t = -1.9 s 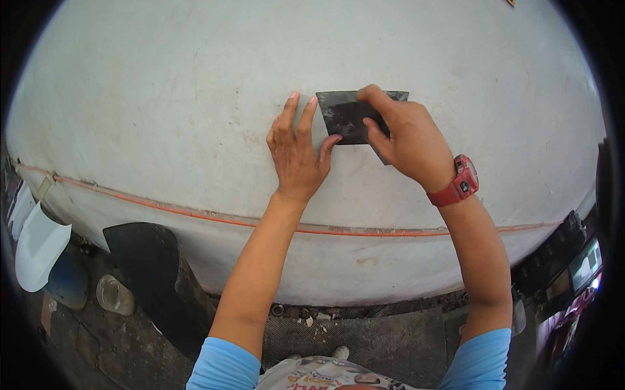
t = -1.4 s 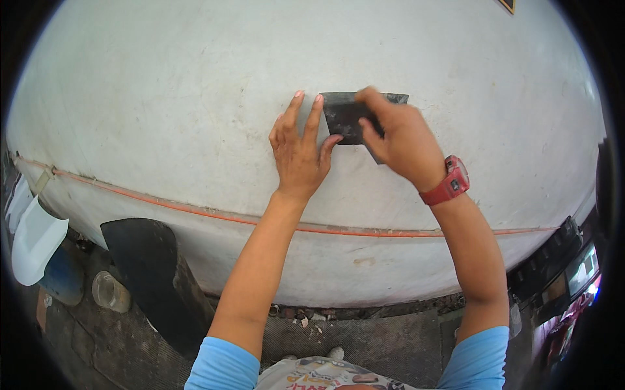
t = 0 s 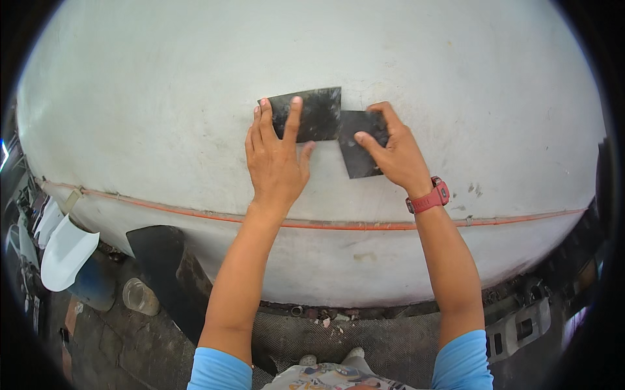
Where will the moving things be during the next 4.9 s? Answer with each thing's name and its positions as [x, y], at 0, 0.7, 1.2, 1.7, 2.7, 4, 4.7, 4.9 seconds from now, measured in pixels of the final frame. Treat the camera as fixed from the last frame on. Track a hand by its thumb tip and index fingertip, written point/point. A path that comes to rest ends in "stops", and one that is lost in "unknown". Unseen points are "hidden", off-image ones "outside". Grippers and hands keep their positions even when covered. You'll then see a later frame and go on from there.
mottled dark metal putty scraper: [303, 115] [298, 133] [310, 120] [308, 117] [320, 110] [314, 117] [316, 119] [311, 122]
dark gray metal putty scraper: [365, 143] [399, 142] [374, 145] [334, 130] [298, 129] [304, 142] [363, 170] [354, 167]
left hand: [303, 140]/[292, 99] [302, 135]/[272, 120] [307, 129]/[287, 107] [294, 132]/[278, 95] [297, 135]/[282, 84] [288, 144]/[302, 102] [288, 143]/[299, 99] [291, 141]/[293, 100]
right hand: [361, 134]/[369, 117] [397, 133]/[404, 120] [373, 139]/[384, 124] [326, 126]/[334, 108] [309, 128]/[305, 109] [315, 150]/[316, 132] [358, 160]/[373, 151] [356, 158]/[370, 151]

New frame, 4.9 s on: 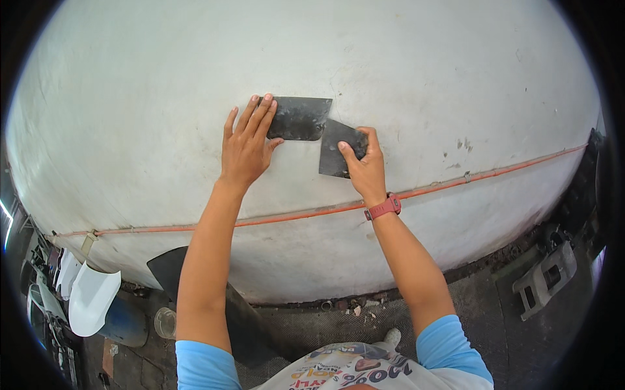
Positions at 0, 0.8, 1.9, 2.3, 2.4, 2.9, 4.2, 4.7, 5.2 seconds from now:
dark gray metal putty scraper: [343, 149] [332, 135] [320, 116] [318, 112] [324, 118] [322, 108] [325, 126] [305, 140] [281, 132]
left hand: [282, 139]/[275, 102] [279, 136]/[278, 109] [281, 133]/[287, 106] [281, 136]/[287, 108] [281, 135]/[288, 108] [282, 136]/[288, 107] [287, 135]/[274, 103] [290, 137]/[235, 101] [291, 141]/[238, 96]
right hand: [343, 141]/[354, 131] [334, 130]/[346, 119] [327, 108]/[336, 96] [325, 105]/[333, 92] [324, 106]/[333, 93] [321, 97]/[329, 82] [325, 118]/[329, 104] [306, 122]/[308, 107] [289, 127]/[280, 115]

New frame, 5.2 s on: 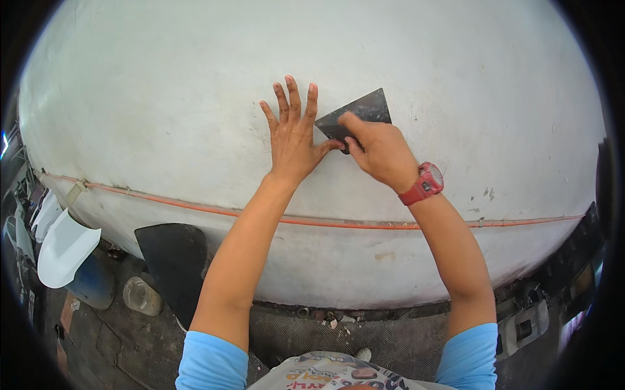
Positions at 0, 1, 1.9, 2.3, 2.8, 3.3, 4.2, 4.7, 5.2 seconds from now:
mottled dark metal putty scraper: [359, 115] [354, 121] [355, 125] [354, 122] [356, 124] [353, 128] [330, 116] [331, 119] [354, 122]
dark gray metal putty scraper: [344, 136] [362, 144] [354, 155] [383, 158] [385, 168] [425, 136] [359, 115] [363, 121] [391, 173]
left hand: [341, 147]/[310, 83] [329, 153]/[357, 110] [325, 155]/[357, 111] [326, 152]/[354, 106] [343, 153]/[350, 102] [308, 123]/[366, 115] [321, 132]/[326, 103] [325, 129]/[324, 92] [340, 152]/[348, 109]
right hand: [353, 133]/[349, 118] [363, 143]/[363, 128] [361, 159]/[360, 144] [381, 156]/[386, 144] [387, 159]/[396, 147] [428, 129]/[439, 123] [359, 112]/[364, 97] [358, 123]/[361, 106] [391, 166]/[401, 160]

